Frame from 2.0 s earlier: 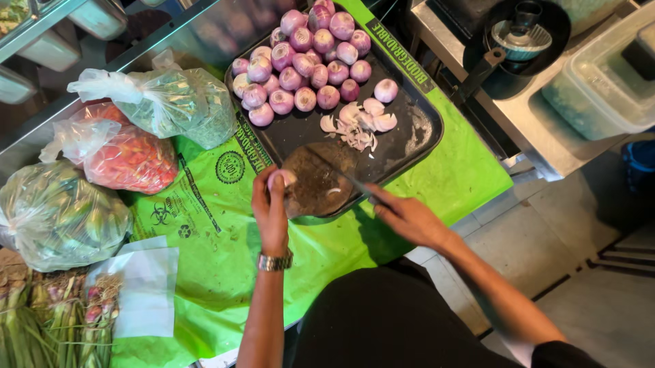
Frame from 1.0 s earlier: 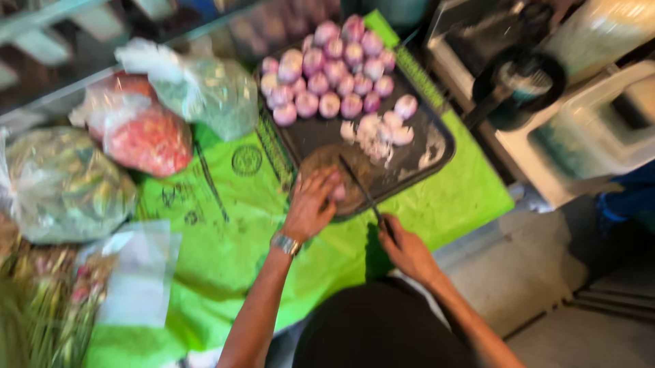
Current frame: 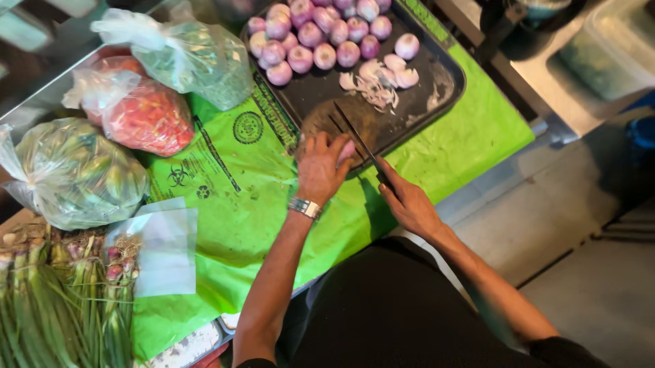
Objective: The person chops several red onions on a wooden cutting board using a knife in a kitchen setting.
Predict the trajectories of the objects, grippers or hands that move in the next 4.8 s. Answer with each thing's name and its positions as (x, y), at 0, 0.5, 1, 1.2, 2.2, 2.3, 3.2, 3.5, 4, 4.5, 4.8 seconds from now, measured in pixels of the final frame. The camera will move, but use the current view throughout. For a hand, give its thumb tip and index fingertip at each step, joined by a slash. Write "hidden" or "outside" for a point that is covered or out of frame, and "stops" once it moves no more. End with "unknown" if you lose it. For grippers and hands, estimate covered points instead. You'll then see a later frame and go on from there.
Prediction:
black-handled kitchen knife: (365, 148) (358, 152) (356, 148) (352, 146) (362, 159) (355, 151) (367, 162) (362, 164) (355, 155) (352, 149) (361, 160)
left hand: (349, 162)/(347, 136) (344, 160)/(343, 136) (341, 158)/(341, 135) (340, 158)/(340, 134) (339, 160)/(337, 135) (340, 160)/(338, 135) (340, 157)/(337, 133) (339, 156)/(337, 135) (338, 157)/(335, 135) stops
right hand: (381, 187)/(380, 156) (376, 185)/(370, 155) (372, 182)/(367, 152) (370, 179)/(364, 150) (386, 198)/(378, 166) (376, 189)/(369, 157) (392, 204)/(384, 173) (385, 203)/(378, 173) (382, 200)/(375, 170) (379, 194)/(371, 164) (390, 202)/(382, 171)

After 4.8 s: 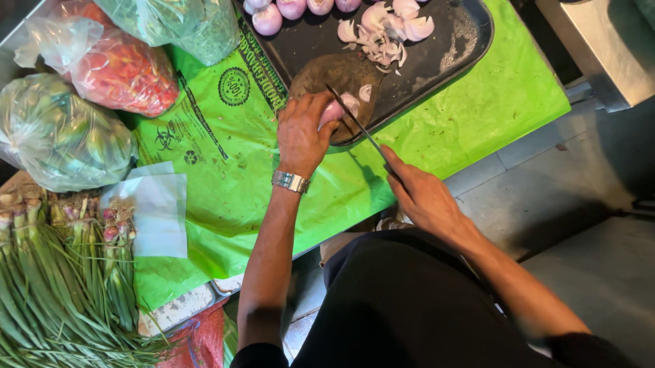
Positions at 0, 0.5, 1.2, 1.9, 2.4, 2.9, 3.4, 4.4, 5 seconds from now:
black-handled kitchen knife: (363, 130) (368, 141) (354, 125) (359, 131) (343, 106) (341, 110) (354, 128) (338, 111) (341, 113)
right hand: (391, 181)/(386, 145) (395, 195)/(390, 158) (374, 171)/(370, 135) (379, 179)/(375, 143) (367, 157)/(362, 122) (365, 155)/(359, 119) (379, 175)/(373, 136) (363, 158)/(358, 122) (367, 162)/(361, 126)

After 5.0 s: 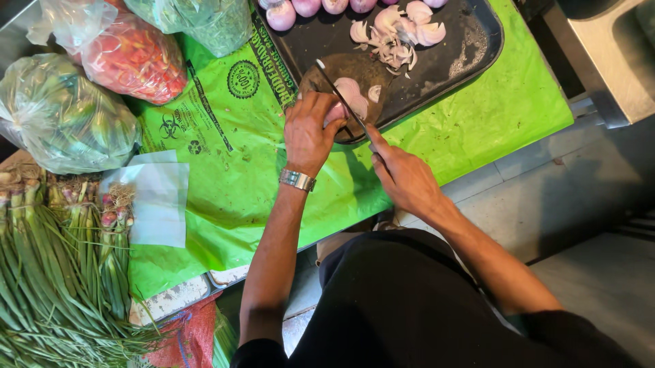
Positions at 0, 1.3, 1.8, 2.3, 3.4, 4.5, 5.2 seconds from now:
black-handled kitchen knife: (351, 110) (365, 113) (364, 109) (355, 107) (359, 111) (352, 112) (359, 128)
left hand: (344, 123)/(335, 102) (348, 106)/(314, 85) (348, 118)/(334, 90) (347, 121)/(345, 97) (347, 117)/(345, 97) (344, 118)/(340, 97) (343, 121)/(336, 100)
right hand: (374, 161)/(371, 125) (387, 155)/(383, 120) (383, 151)/(380, 116) (375, 149)/(371, 114) (378, 155)/(374, 120) (373, 160)/(369, 125) (377, 170)/(374, 135)

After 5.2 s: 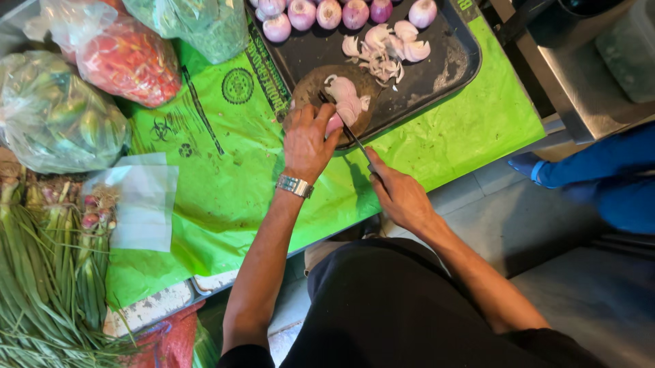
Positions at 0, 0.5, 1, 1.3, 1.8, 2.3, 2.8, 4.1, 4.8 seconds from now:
black-handled kitchen knife: (354, 138) (353, 141) (342, 118) (342, 116) (342, 118) (347, 127) (349, 136) (344, 124) (338, 115)
right hand: (371, 179)/(368, 145) (369, 182)/(366, 149) (360, 160)/(358, 125) (360, 158)/(357, 123) (362, 163)/(359, 129) (366, 170)/(362, 136) (364, 180)/(362, 146) (364, 173)/(361, 140) (360, 160)/(357, 126)

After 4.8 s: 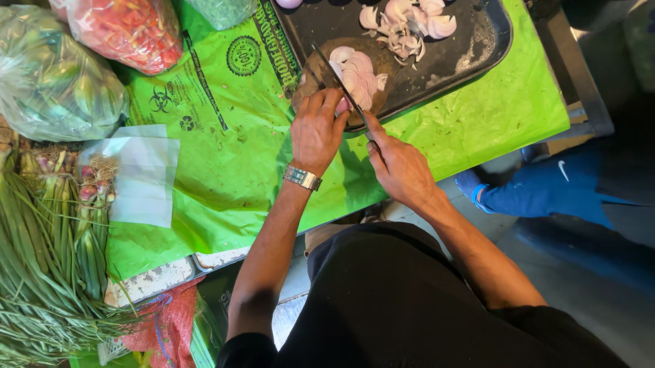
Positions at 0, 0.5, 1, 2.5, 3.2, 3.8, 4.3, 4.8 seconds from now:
black-handled kitchen knife: (349, 98) (351, 110) (359, 131) (343, 101) (355, 110) (359, 130) (343, 103) (349, 116)
right hand: (370, 148)/(368, 111) (373, 158)/(370, 122) (375, 173)/(373, 139) (364, 150)/(362, 113) (376, 160)/(373, 123) (375, 177)/(373, 142) (361, 149)/(361, 112) (365, 165)/(365, 130)

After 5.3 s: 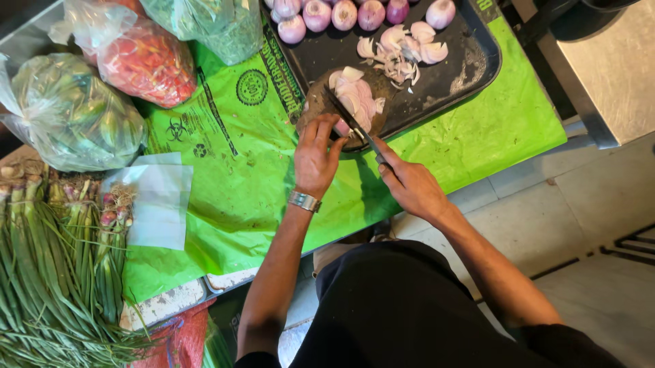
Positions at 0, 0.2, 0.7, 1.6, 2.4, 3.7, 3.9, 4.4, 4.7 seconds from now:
black-handled kitchen knife: (360, 131) (357, 126) (348, 123) (356, 135) (354, 132) (343, 123) (345, 129) (349, 127) (342, 124)
right hand: (382, 170)/(377, 136) (380, 169)/(374, 133) (374, 169)/(368, 135) (379, 176)/(374, 142) (377, 176)/(374, 142) (364, 162)/(360, 128) (370, 178)/(365, 144) (373, 173)/(369, 137) (368, 172)/(363, 136)

